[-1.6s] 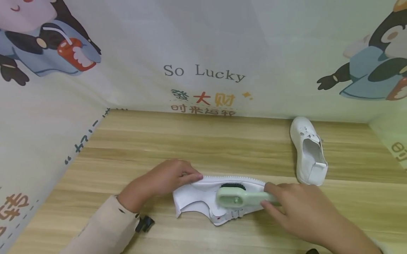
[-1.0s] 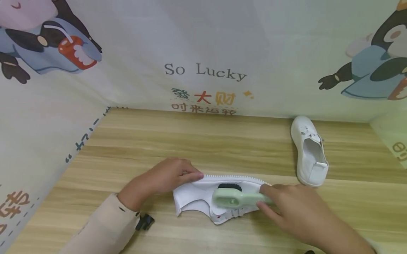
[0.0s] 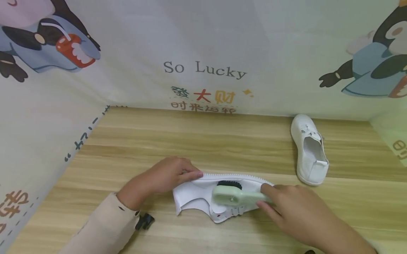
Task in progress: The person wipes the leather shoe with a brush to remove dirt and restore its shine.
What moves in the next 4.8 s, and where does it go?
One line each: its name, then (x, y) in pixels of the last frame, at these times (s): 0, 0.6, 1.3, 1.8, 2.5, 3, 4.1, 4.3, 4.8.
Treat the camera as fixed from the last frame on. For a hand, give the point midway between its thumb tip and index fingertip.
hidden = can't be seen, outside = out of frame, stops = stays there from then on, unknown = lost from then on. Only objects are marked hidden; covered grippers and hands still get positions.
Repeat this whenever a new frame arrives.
light green shoe brush: (240, 196) (245, 195) (248, 194) (243, 194) (222, 195) (217, 197) (245, 194) (242, 194) (232, 196)
right hand: (252, 199) (258, 195) (260, 193) (255, 194) (234, 196) (230, 197) (260, 193) (257, 193) (246, 194)

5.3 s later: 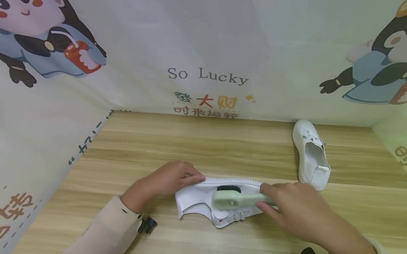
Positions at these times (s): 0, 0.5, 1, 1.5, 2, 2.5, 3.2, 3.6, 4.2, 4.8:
light green shoe brush: (240, 200) (253, 198) (241, 199) (224, 200) (240, 198) (237, 198) (223, 197) (233, 196) (243, 195) (226, 198)
right hand: (253, 198) (266, 198) (252, 197) (238, 202) (256, 198) (251, 197) (237, 199) (248, 198) (258, 195) (240, 200)

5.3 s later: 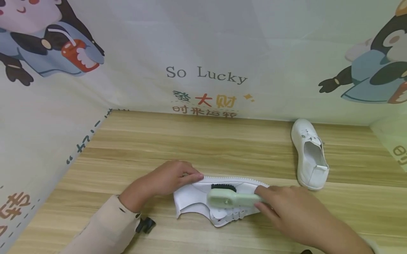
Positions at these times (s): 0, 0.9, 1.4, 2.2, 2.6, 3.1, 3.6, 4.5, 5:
light green shoe brush: (234, 199) (263, 199) (252, 197) (241, 198) (247, 198) (252, 197) (234, 198) (256, 197) (261, 196)
right hand: (249, 199) (277, 198) (264, 194) (254, 194) (262, 196) (264, 195) (248, 197) (267, 196) (275, 197)

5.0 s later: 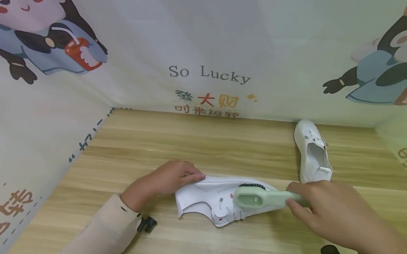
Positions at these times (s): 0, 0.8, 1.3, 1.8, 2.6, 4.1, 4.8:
white leather shoe: (221, 199) (221, 199) (222, 199) (221, 198) (222, 196) (232, 176) (231, 177)
light green shoe brush: (263, 198) (263, 198) (257, 198) (254, 198) (260, 194) (245, 204) (247, 211)
left hand: (200, 176) (199, 176) (200, 177) (199, 177) (199, 177) (200, 160) (199, 153)
right hand: (277, 199) (275, 197) (269, 197) (268, 196) (273, 194) (255, 203) (257, 208)

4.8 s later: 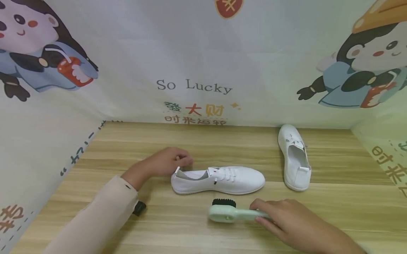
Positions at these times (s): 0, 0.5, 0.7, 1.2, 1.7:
white leather shoe: (218, 181) (217, 181) (217, 181) (204, 171) (186, 142)
light green shoe brush: (235, 213) (236, 214) (238, 213) (240, 204) (233, 211)
left hand: (188, 161) (186, 184) (181, 183) (168, 168) (155, 147)

